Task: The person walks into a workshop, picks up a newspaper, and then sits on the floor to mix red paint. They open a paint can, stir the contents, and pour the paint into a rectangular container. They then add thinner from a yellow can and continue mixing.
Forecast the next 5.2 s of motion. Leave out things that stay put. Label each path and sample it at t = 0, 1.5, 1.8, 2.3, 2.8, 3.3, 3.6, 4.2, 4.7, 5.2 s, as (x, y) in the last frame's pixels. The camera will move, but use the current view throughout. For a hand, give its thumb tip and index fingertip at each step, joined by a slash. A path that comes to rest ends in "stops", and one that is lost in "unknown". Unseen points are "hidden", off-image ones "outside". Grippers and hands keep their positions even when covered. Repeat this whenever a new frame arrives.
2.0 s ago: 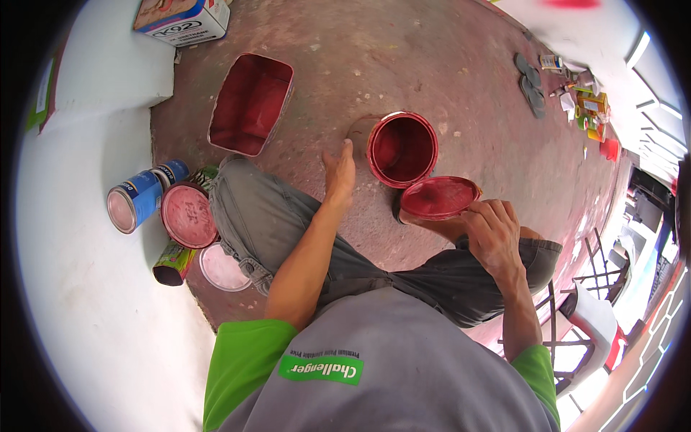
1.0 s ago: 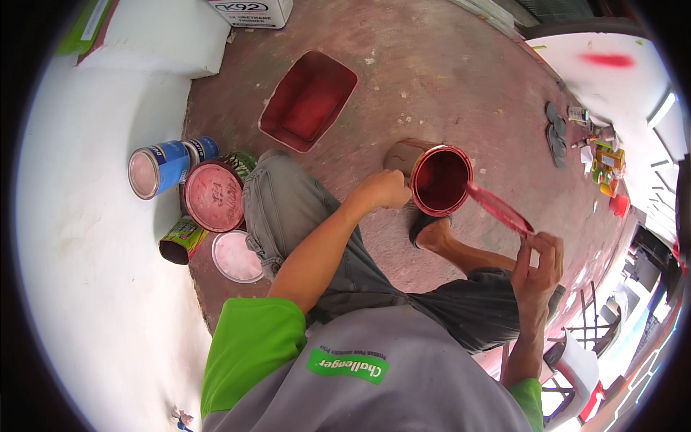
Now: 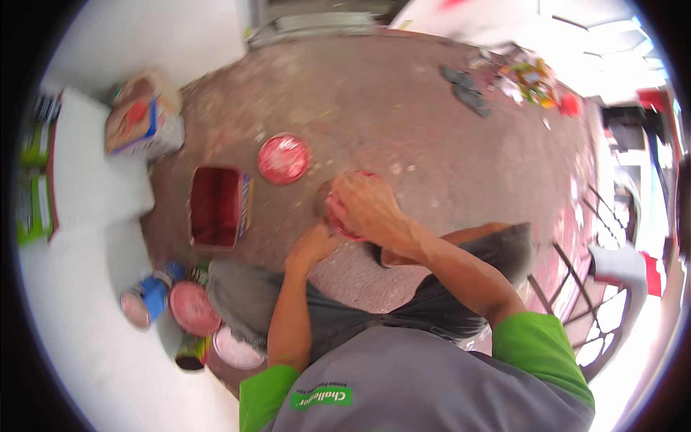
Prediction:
flat paint stirring stick: hidden hidden hidden (550, 86) (550, 86) (550, 86) (550, 86) (541, 90) (561, 98) (609, 106)
left hand: (336, 237)/(329, 225) (338, 303)/(329, 320) (471, 137)/(467, 152) (517, 121)/(501, 119) (564, 99)/(559, 99) (575, 114)/(570, 115) (564, 102)/(559, 102) (534, 93)/(530, 90) (554, 104)/(551, 107) (601, 110)/(598, 122)
right hand: (329, 204)/(339, 195) (515, 274)/(502, 278) (544, 297)/(531, 303) (543, 279)/(534, 286) (595, 189)/(587, 195) (598, 177)/(590, 180) (599, 180)/(594, 183) (603, 165)/(600, 172) (602, 168)/(598, 172) (605, 158)/(599, 158)

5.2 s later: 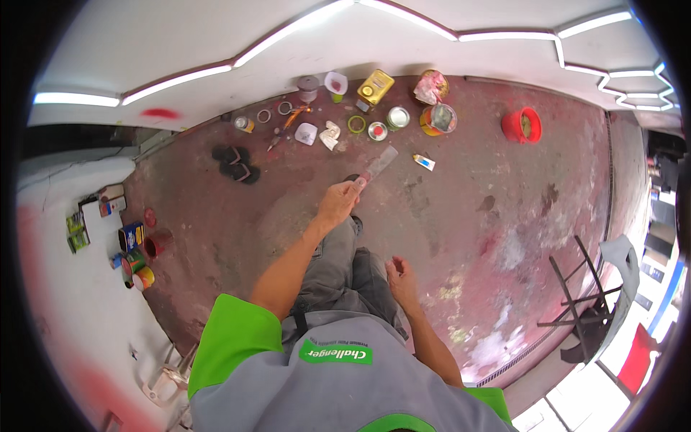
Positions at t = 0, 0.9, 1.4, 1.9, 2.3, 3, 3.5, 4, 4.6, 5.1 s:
round metal can of red paint: (158, 243) (158, 243) (158, 243) (158, 243) (158, 243) (158, 243) (150, 244) (142, 243) stops
flat paint stirring stick: (369, 175) (164, 330) (132, 362) (104, 332) (101, 305) (119, 259) (120, 256) (123, 250) (133, 245) (132, 246)
left hand: (361, 182)/(354, 203) (180, 353)/(184, 348) (143, 358)/(143, 350) (115, 331)/(117, 326) (109, 302)/(112, 298) (129, 259)/(129, 254) (130, 255)/(129, 250) (131, 249)/(132, 245) (141, 246)/(143, 243) (141, 246)/(142, 242)
right hand: (386, 264)/(395, 256) (179, 313)/(187, 316) (137, 299)/(142, 302) (144, 292)/(151, 292) (144, 333)/(151, 327) (172, 237)/(178, 243) (155, 227)/(158, 234) (144, 228)/(156, 228) (137, 227)/(138, 215) (139, 222)/(140, 210)

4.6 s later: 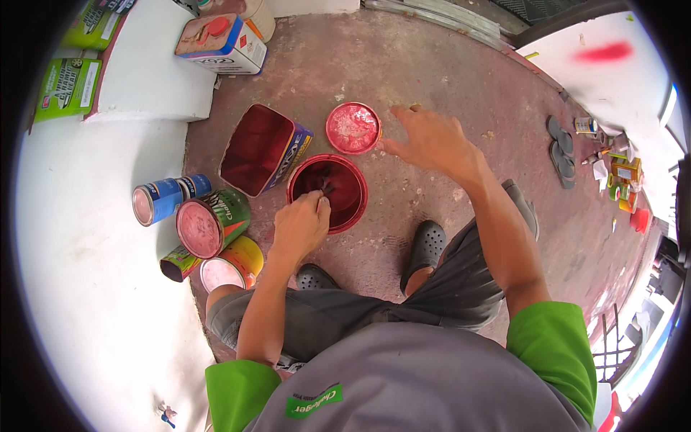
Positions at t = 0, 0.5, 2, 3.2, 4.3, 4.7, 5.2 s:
flat paint stirring stick: (325, 190) (321, 194) (321, 204) (323, 201) (321, 205) (325, 206) (319, 201)
right hand: (386, 144)/(399, 111) (388, 130)/(398, 102) (371, 145)/(377, 119) (373, 146)/(377, 124) (373, 143)/(379, 120) (374, 144)/(375, 116) (373, 142)/(374, 116)

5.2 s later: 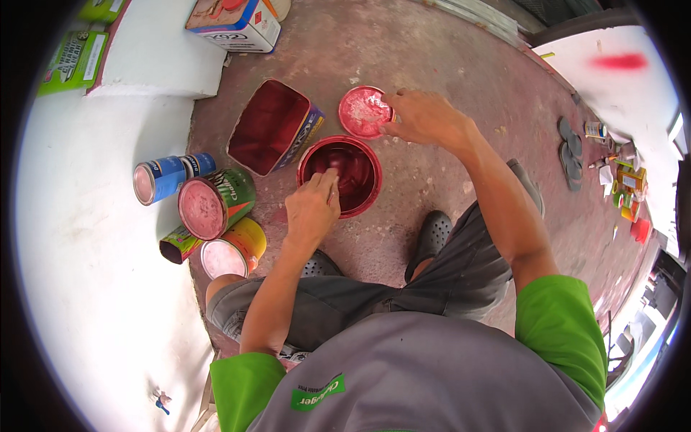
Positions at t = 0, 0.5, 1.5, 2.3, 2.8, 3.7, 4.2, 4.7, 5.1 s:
round metal can of red paint: (341, 175) (341, 175) (341, 175) (342, 178) (329, 151) (302, 128) (295, 129) (287, 130) (294, 128)
flat paint stirring stick: (329, 184) (338, 187) (328, 186) (328, 201) (324, 177) (301, 152) (297, 154) (291, 156) (232, 170)
left hand: (338, 184)/(337, 175) (343, 188)/(343, 184) (330, 185)/(325, 181) (320, 197)/(326, 200) (303, 175)/(336, 176) (281, 158)/(329, 148) (279, 159)/(324, 144) (276, 166)/(304, 165) (222, 171)/(243, 179)

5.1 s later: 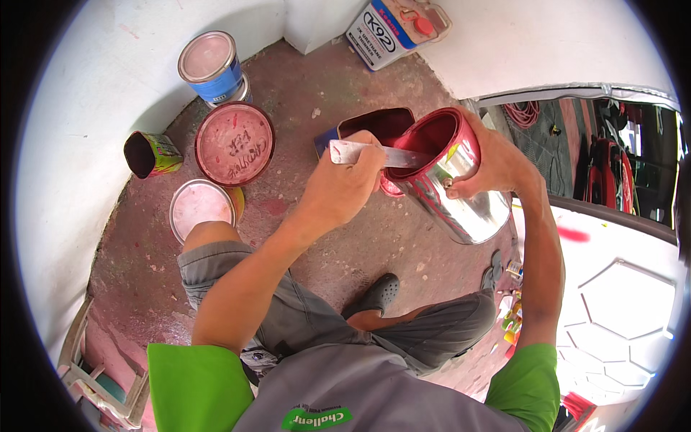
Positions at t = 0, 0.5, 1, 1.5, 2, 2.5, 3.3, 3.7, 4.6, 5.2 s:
round metal can of red paint: (450, 175) (449, 174) (449, 172) (448, 172) (443, 176) (440, 185) (409, 196) (386, 210) (386, 226) (386, 226)
flat paint stirring stick: (380, 156) (365, 132) (359, 128) (360, 129) (352, 124) (347, 141) (350, 148) (357, 144) hidden hidden
left hand: (375, 149)/(376, 169) (358, 123)/(358, 145) (351, 116)/(349, 144) (350, 118)/(347, 144) (337, 113)/(341, 141) (325, 131)/(332, 156) (362, 146)/(355, 136) (370, 144)/(362, 132) (354, 148)/(342, 144) (356, 149)/(349, 143)
right hand: (454, 191)/(456, 111) (451, 188)/(454, 109) (450, 186)/(455, 107) (450, 186)/(456, 107) (455, 200)/(458, 116) (448, 215)/(475, 139) (387, 238)/(444, 197) (371, 244)/(415, 203) (400, 182)/(400, 179) (403, 185)/(404, 185)

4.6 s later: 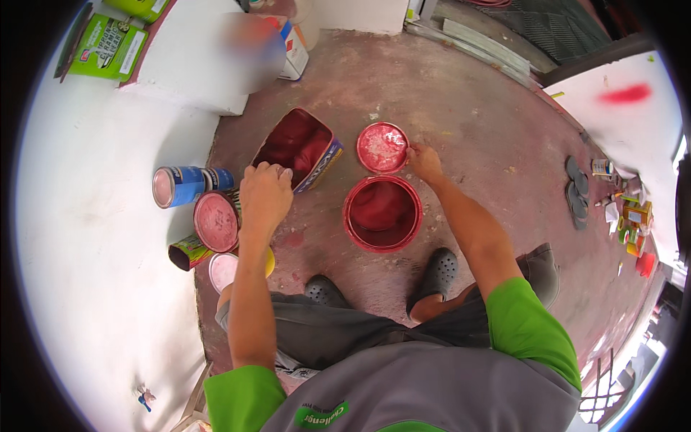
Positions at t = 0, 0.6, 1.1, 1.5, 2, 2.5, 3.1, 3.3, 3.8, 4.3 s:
round metal can of red paint: (382, 214) (382, 214) (382, 214) (382, 214) (382, 214) (382, 214) (373, 211) (374, 207) (394, 105) (330, 69)
round red-stained paint can lid: (382, 148) (382, 148) (384, 149) (400, 139) (379, 217) (360, 218) (380, 211) (383, 207) (393, 94) (330, 61)
left hand: (288, 170)/(282, 171) (291, 169)/(287, 167) (285, 167)/(283, 165) (296, 152)/(293, 150) (294, 145)/(291, 146) (293, 149)/(288, 150) (303, 151)/(300, 149) (300, 143)/(297, 141) (303, 149)/(301, 148) (293, 169)/(290, 170)
right hand: (409, 148)/(410, 144) (415, 149)/(420, 147) (420, 144)/(427, 143) (428, 138)/(430, 135) (397, 266)/(384, 253) (383, 222)/(370, 198) (363, 244)/(374, 174) (373, 243)/(377, 172) (370, 125)/(405, 62) (318, 93)/(329, 42)

